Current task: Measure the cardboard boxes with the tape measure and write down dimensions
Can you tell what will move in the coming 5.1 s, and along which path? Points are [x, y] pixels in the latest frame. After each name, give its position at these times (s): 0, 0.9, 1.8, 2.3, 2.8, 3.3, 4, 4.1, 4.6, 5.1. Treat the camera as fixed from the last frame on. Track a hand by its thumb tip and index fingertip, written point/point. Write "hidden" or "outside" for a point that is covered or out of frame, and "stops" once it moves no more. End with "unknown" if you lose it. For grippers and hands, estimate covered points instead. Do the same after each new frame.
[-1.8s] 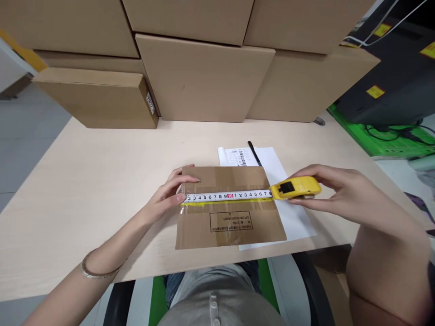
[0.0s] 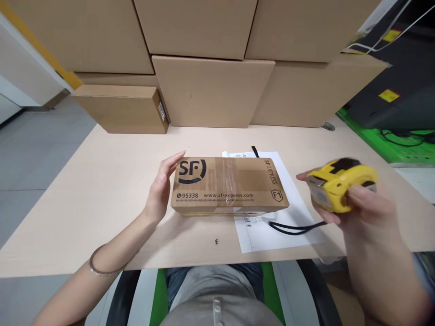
SF Express cardboard box with yellow tape: [229, 186] [227, 186] [229, 188] [215, 202] [223, 202] [224, 203] [224, 201] [224, 200] [224, 201] [226, 206]
yellow tape measure: [340, 185] [299, 169] [201, 183] [277, 163] [261, 135] [237, 153] [275, 157] [249, 157] [259, 146] [275, 175]
left hand: [161, 172]/[184, 155] [177, 176]/[183, 166] [161, 177]/[182, 168] [184, 235]/[189, 205] [157, 192]/[182, 159] [205, 158]/[215, 155] [205, 154]/[215, 158] [187, 147]/[217, 153] [204, 267]/[209, 230] unknown
right hand: [338, 184]/[323, 173] [289, 182]/[282, 159] [194, 199]/[198, 178] [278, 149]/[263, 155] [253, 136]/[256, 128] [227, 165]/[225, 147] [258, 168]/[266, 150] [236, 170]/[246, 148] [263, 132]/[252, 139] [268, 167]/[273, 173]

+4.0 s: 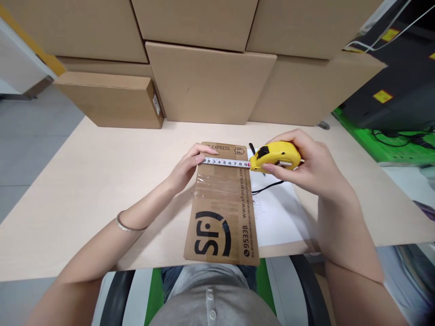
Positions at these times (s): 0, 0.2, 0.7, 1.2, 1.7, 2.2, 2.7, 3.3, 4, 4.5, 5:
SF Express cardboard box with yellow tape: [223, 201] [222, 201] [222, 201] [224, 205] [226, 209] [225, 212] stops
yellow tape measure: [277, 157] [251, 157] [259, 145] [274, 175] [252, 194] stops
black pen: [253, 149] [253, 149] [253, 149] [253, 149] [253, 149] [256, 157] [250, 154] [272, 146] stops
left hand: [203, 152]/[213, 156] [184, 144]/[215, 151] [201, 268]/[207, 232] unknown
right hand: [257, 168]/[266, 149] [235, 169]/[245, 147] [264, 131]/[252, 136] [267, 166]/[271, 172] [268, 169]/[257, 167] [256, 167]/[263, 174] [251, 160]/[258, 171] [243, 158]/[253, 160] [242, 162]/[254, 163] stops

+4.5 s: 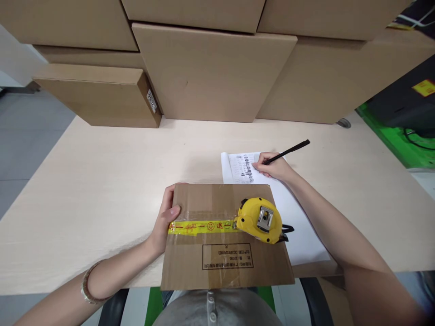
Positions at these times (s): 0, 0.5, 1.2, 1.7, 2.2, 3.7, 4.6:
yellow tape measure: [259, 220] [259, 220] [259, 220] [259, 220] [259, 220] [214, 230] [311, 217]
black pen: [284, 152] [287, 152] [290, 152] [289, 152] [287, 153] [247, 171] [247, 171]
left hand: [182, 203]/[181, 191] [183, 203]/[181, 190] [182, 204]/[183, 189] [182, 203]/[183, 189] [183, 203]/[182, 190] [152, 197]/[190, 194] [176, 218]/[190, 200]
right hand: [249, 165]/[262, 168] [250, 166]/[263, 168] [252, 163]/[266, 167] [251, 165]/[265, 168] [252, 167]/[265, 168] [210, 246]/[211, 209] [307, 228]/[303, 203]

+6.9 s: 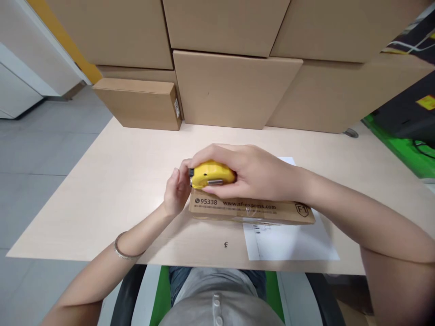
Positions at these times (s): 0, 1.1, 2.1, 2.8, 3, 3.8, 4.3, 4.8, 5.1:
SF Express cardboard box with yellow tape: [247, 196] [240, 195] [250, 204] [252, 207] [251, 208] [244, 204] [240, 217] [237, 227] [237, 229]
yellow tape measure: [213, 176] [247, 188] [289, 135] [312, 168] [312, 166] [304, 152] [293, 184] [255, 197] [255, 197]
left hand: [179, 168]/[200, 169] [189, 193]/[200, 175] unknown
right hand: [211, 186]/[190, 172] [240, 201]/[228, 179] [273, 141]/[284, 123] [295, 177]/[307, 157] [294, 175]/[304, 157] [310, 143]/[296, 144] [286, 181]/[291, 180] [276, 170]/[268, 166] [265, 169]/[280, 175]

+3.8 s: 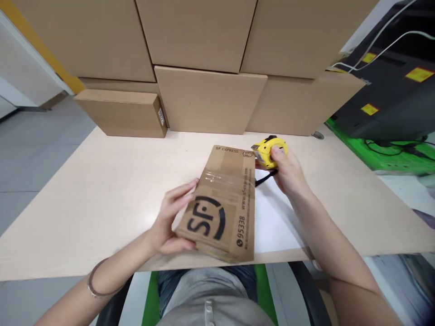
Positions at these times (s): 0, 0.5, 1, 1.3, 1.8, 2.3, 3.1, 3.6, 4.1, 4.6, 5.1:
SF Express cardboard box with yellow tape: [222, 201] [221, 214] [219, 226] [220, 227] [220, 224] [221, 223] stops
yellow tape measure: [271, 152] [266, 181] [234, 194] stops
black pen: [236, 151] [236, 151] [236, 151] [245, 161] [272, 155] stops
right hand: [271, 144]/[265, 146] [258, 178]/[265, 178] [249, 169]/[245, 167] [246, 170]/[259, 175] [244, 164]/[254, 166] [242, 166]/[255, 168] [243, 166]/[256, 168] [243, 168]/[256, 169] [245, 169]/[257, 168] stops

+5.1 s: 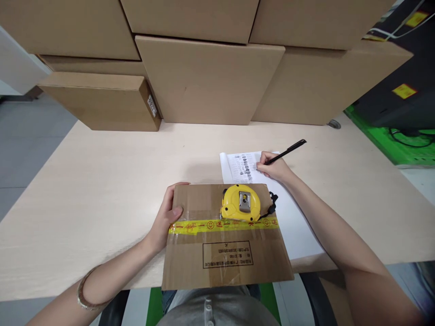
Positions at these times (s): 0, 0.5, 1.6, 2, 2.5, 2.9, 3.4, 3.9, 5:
yellow tape measure: [241, 203] [241, 203] [209, 217] [189, 226] [305, 215] [309, 218] [211, 250] [309, 216] [183, 207]
black pen: [284, 152] [282, 151] [261, 174] stops
left hand: [186, 203]/[186, 188] [185, 204]/[187, 185] [163, 198]/[187, 200] [174, 220]/[185, 204] [175, 219]/[184, 202] [173, 220]/[185, 200] [171, 211]/[183, 181] [174, 198]/[188, 186] unknown
right hand: [254, 167]/[265, 165] [254, 167]/[265, 165] [205, 234]/[207, 197] [190, 240]/[166, 218] [302, 226]/[296, 204] [297, 234]/[292, 213] [208, 266]/[205, 243] [302, 205]/[288, 204] [182, 220]/[161, 196]

